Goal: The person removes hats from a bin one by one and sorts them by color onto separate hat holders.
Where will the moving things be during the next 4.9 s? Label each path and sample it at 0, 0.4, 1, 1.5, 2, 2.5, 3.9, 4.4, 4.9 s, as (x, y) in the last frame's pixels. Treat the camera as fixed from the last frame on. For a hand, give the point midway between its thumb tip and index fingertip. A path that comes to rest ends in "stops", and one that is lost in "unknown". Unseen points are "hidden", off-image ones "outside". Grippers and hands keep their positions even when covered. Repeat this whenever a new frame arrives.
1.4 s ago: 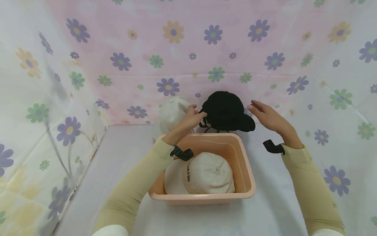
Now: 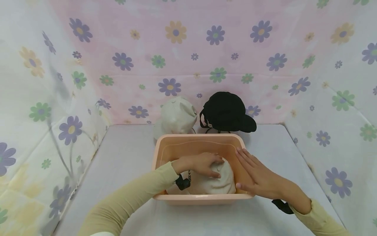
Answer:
white baseball cap with black lettering: (208, 178) (207, 178) (207, 178) (207, 177) (207, 177) (207, 176) (206, 170) (205, 165) (202, 154)
left hand: (218, 169) (217, 170) (216, 171) (216, 167) (215, 165) (214, 162) (211, 148) (207, 139) (200, 125)

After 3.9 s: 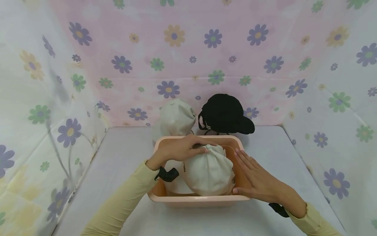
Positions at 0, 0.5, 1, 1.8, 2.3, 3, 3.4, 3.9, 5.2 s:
white baseball cap with black lettering: (204, 171) (203, 165) (200, 155) (180, 111) (174, 109) (177, 116) stops
left hand: (209, 150) (205, 140) (198, 126) (173, 84) (168, 84) (171, 97) (172, 100) (171, 102) (154, 107)
right hand: (229, 171) (230, 172) (230, 170) (230, 170) (230, 170) (230, 170) (230, 170) (230, 170) (225, 152)

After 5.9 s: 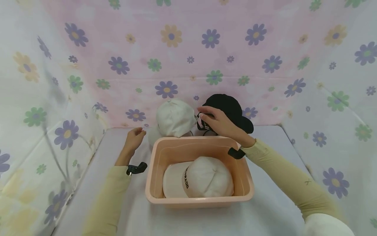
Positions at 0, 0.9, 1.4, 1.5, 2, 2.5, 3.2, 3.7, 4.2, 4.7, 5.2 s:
left hand: (140, 129) (148, 138) (143, 133) (142, 132) (142, 131) (141, 130) (146, 134) (149, 136) (149, 138) (132, 130) (130, 111)
right hand: (195, 112) (186, 108) (186, 109) (186, 109) (184, 106) (181, 109) (181, 118) (183, 119) (184, 118) (189, 117) (207, 114)

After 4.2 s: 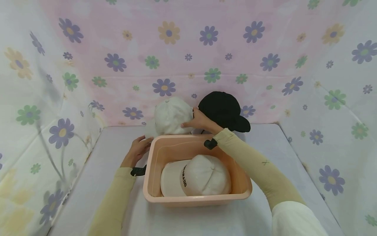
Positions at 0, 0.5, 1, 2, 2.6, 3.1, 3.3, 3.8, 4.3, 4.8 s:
left hand: (146, 136) (129, 128) (127, 109) (159, 109) (182, 124) (200, 144) (204, 149) (213, 160) (212, 168) (211, 168)
right hand: (182, 117) (186, 115) (205, 113) (227, 163) (227, 167) stops

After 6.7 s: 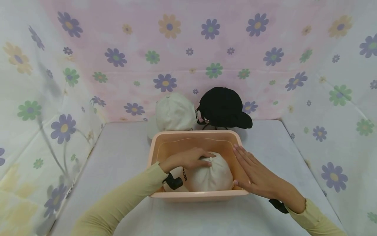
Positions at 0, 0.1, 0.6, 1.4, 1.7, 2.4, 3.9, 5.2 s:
white baseball cap with black lettering: (205, 174) (205, 174) (205, 172) (206, 167) (204, 165) (197, 152) (172, 103) (174, 111)
left hand: (210, 161) (210, 161) (210, 157) (206, 146) (203, 143) (193, 126) (162, 80) (168, 96)

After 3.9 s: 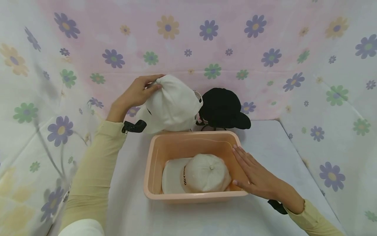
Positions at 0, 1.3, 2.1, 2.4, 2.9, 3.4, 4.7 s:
white baseball cap with black lettering: (170, 104) (172, 112) stops
left hand: (161, 81) (167, 97) (165, 97) (164, 98) (146, 104) (135, 125) (139, 130)
right hand: (228, 165) (228, 166) (229, 165) (229, 165) (229, 165) (219, 151) (187, 105)

